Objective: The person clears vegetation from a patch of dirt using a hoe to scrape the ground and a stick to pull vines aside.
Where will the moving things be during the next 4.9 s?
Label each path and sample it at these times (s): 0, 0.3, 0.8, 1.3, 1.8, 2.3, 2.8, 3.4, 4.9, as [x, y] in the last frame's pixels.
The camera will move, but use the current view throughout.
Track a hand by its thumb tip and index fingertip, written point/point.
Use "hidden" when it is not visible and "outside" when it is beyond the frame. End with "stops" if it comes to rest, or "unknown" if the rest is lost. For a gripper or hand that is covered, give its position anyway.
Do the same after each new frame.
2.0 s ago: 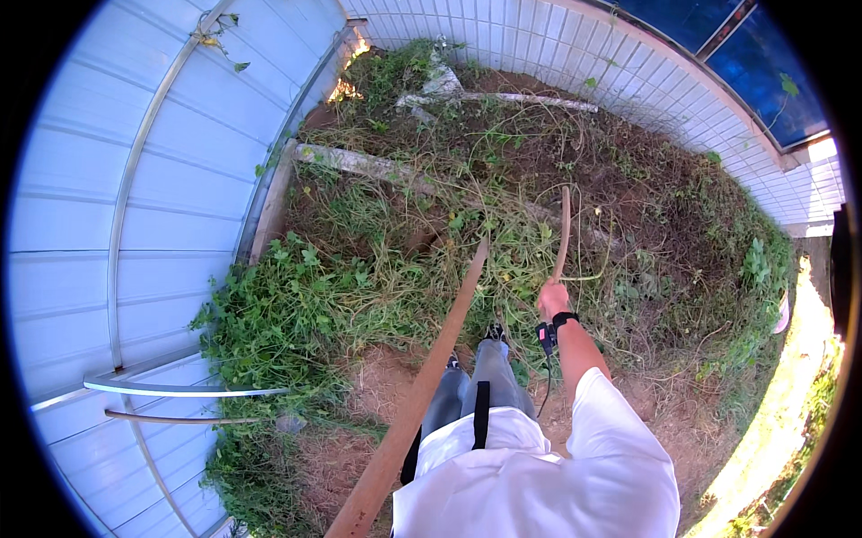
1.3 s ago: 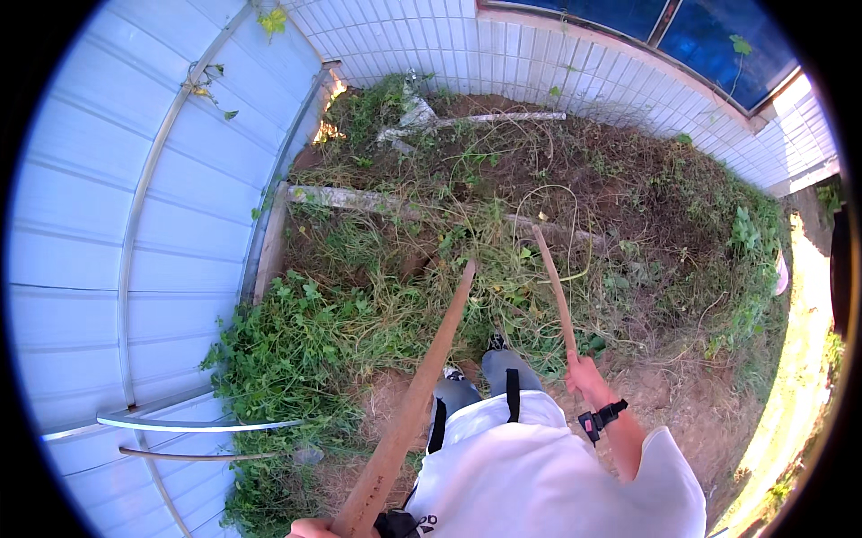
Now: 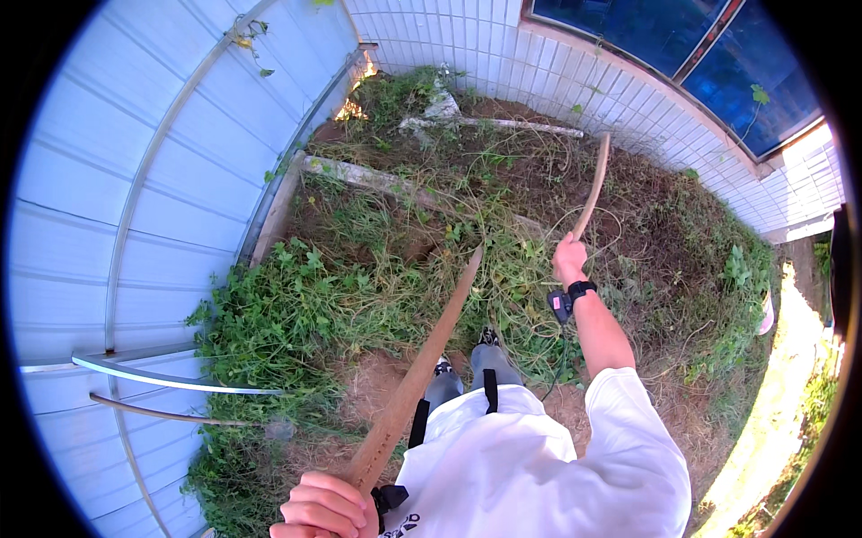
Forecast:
long wooden-handled hoe: [424, 367] [460, 340] [452, 341] [370, 370] [308, 402] [360, 380] [456, 304] [476, 298] [462, 314]
sickle with thin wooden handle: [595, 191] [536, 237] [518, 268] [539, 311] [641, 406] [607, 204] [559, 293] [583, 293] [585, 262]
left hand: outside outside outside/[311, 532] [233, 465]/[247, 465] [233, 456]/[238, 458] [250, 488]/[262, 486] [285, 537]/[306, 524] [296, 520]/[313, 504] [316, 531]/[317, 520]
right hand: [573, 231]/[566, 251] [510, 267]/[509, 278] [526, 307]/[525, 320] [557, 381]/[552, 397] [610, 424]/[597, 430] [583, 282]/[586, 296] [581, 345]/[584, 345] [590, 360]/[594, 370] [593, 334]/[589, 350]

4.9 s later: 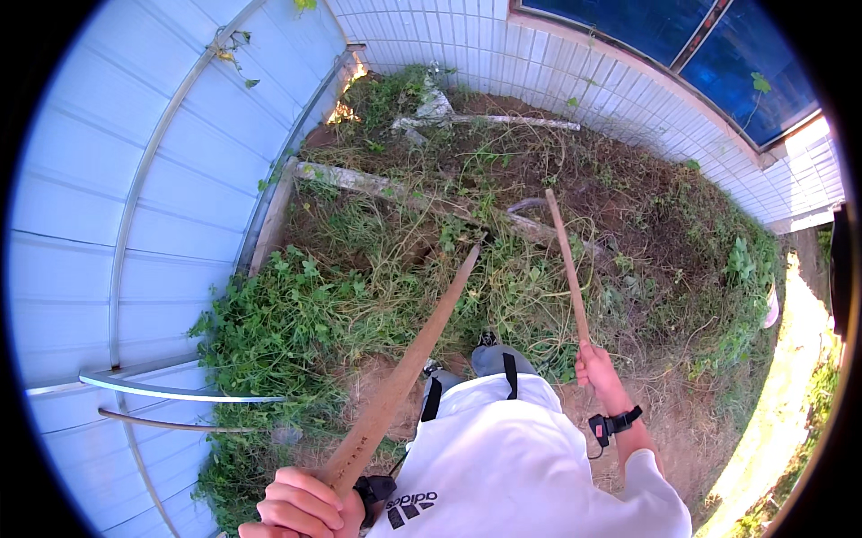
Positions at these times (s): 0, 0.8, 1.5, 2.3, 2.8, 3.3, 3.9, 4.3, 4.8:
long wooden-handled hoe: [414, 360] [439, 346] [468, 353] [484, 337] [441, 371] [442, 400] [430, 394] [462, 373] [470, 367]
sickle with thin wooden handle: [570, 266] [460, 244] [561, 234] [504, 249] [619, 261] [644, 295] [633, 232] [597, 296] [598, 311]
right hand: [581, 341]/[578, 356] [483, 282]/[487, 296] [558, 312]/[563, 322] [506, 284]/[508, 293] [616, 351]/[606, 362] [601, 336]/[593, 347] [599, 299]/[601, 309] [581, 318]/[579, 325] [592, 362]/[594, 364]

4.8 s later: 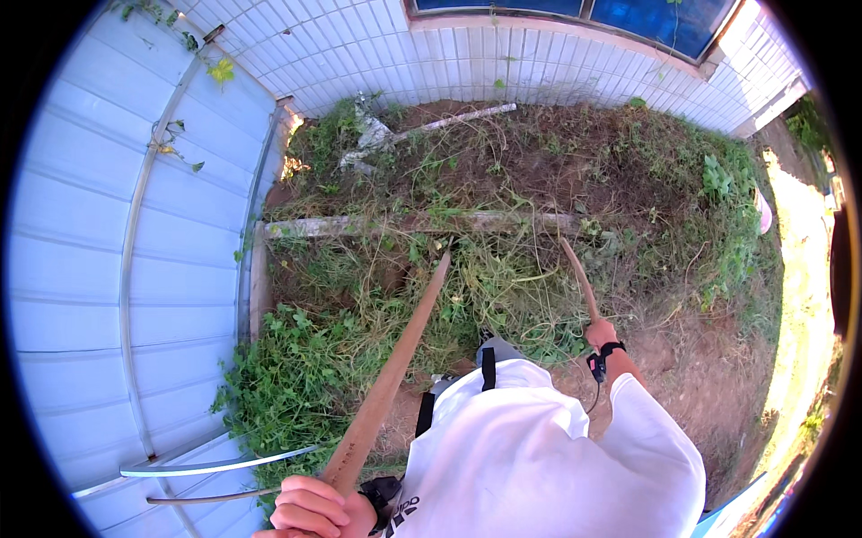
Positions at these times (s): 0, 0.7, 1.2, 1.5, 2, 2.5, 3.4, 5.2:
long wooden-handled hoe: [395, 369] [380, 380] [331, 385] [310, 415] [337, 437] [382, 386] [386, 382] [428, 446]
sickle with thin wooden handle: [582, 278] [563, 282] [638, 363] [596, 282] [501, 187] [545, 203] [449, 237] [588, 314]
left hand: outside outside [223, 500]/[237, 499] [237, 502]/[245, 502] [299, 536]/[306, 532] outside outside outside
right hand: [590, 331]/[593, 332] [600, 336]/[606, 329] [653, 437]/[663, 432] [613, 357]/[622, 362] [522, 241]/[530, 255] [518, 227]/[515, 235] [483, 269]/[484, 282] [605, 383]/[610, 377]

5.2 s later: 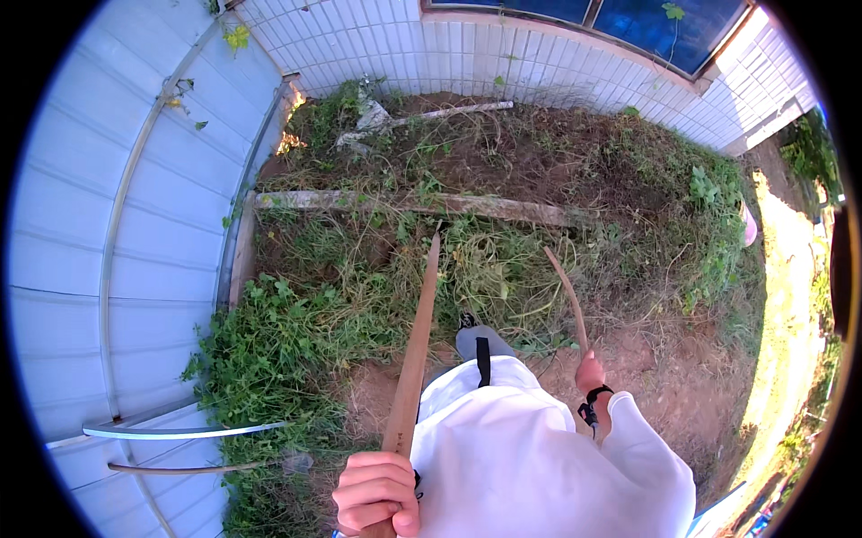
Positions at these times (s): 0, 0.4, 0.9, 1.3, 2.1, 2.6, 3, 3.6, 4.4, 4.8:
long wooden-handled hoe: [416, 354] [415, 440] [410, 463] [451, 424] [469, 353] [402, 374] [268, 407] [228, 412] [236, 330] [226, 316]
sickle with thin wooden handle: [571, 295] [594, 371] [598, 321] [540, 251] [429, 224] [519, 288] [478, 257] [365, 180] [433, 229] [443, 250]
left hand: [415, 516]/[395, 505] [439, 520]/[422, 523] [428, 515]/[416, 522] [450, 514]/[430, 512] [498, 526]/[472, 516] [405, 523]/[395, 511] [218, 537]/[229, 525] outside [171, 419]/[184, 428] [153, 383]/[164, 390]
right hand: [587, 365]/[592, 359] [601, 445]/[608, 442] [580, 397]/[585, 402] [545, 325]/[555, 330] [474, 268]/[485, 273] [551, 328]/[560, 336] [515, 313]/[525, 323] [419, 241]/[430, 245] [482, 261]/[496, 262] [496, 304]/[509, 309]

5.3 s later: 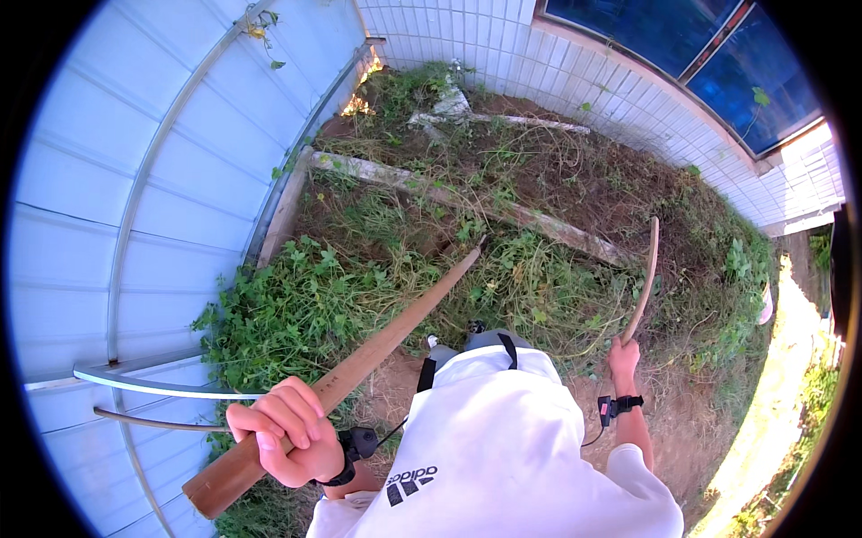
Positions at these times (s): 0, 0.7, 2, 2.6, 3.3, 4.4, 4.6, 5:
long wooden-handled hoe: [382, 344] [451, 292] [329, 397] [391, 325] [450, 250] [385, 327] [401, 291] [441, 261]
sickle with thin wooden handle: [649, 280] [486, 159] [525, 308] [529, 154] [480, 205] [556, 209] [536, 151] [481, 158]
left hand: [259, 427]/[275, 434] [348, 526]/[354, 518] [285, 478]/[292, 475] [292, 493]/[302, 491] [280, 463]/[308, 455] [311, 493]/[314, 477] [277, 472]/[289, 463] [252, 427]/[294, 426]
right hand: [618, 336]/[620, 345] [488, 197]/[494, 205] [527, 359]/[532, 369] [520, 212]/[525, 227] [484, 241]/[488, 250] [558, 289]/[554, 305] [536, 206]/[537, 223] [479, 183]/[480, 198]

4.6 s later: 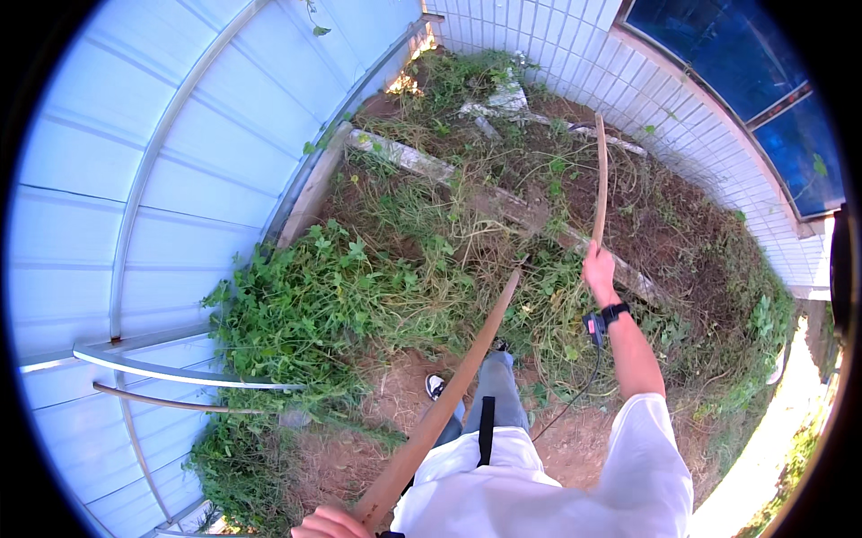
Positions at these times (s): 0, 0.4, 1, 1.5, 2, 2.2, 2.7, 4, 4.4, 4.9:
long wooden-handled hoe: [461, 383] [495, 317] [499, 316] [509, 331] [514, 336] [520, 329] [516, 327] [506, 293] [468, 318] [373, 389]
sickle with thin wooden handle: [602, 182] [536, 172] [524, 194] [547, 251] [528, 200] [499, 191] [565, 243] [483, 170] [500, 208] [554, 319]
left hand: outside outside outside outside outside outside outside outside outside outside/[300, 525]
right hand: [592, 243]/[589, 260] [529, 199]/[528, 216] [531, 233]/[529, 245] [570, 329]/[569, 346] [531, 223]/[529, 233] [500, 233]/[500, 248] [596, 317]/[599, 334] [480, 199]/[481, 201] [519, 242]/[523, 253] [591, 396]/[592, 411]

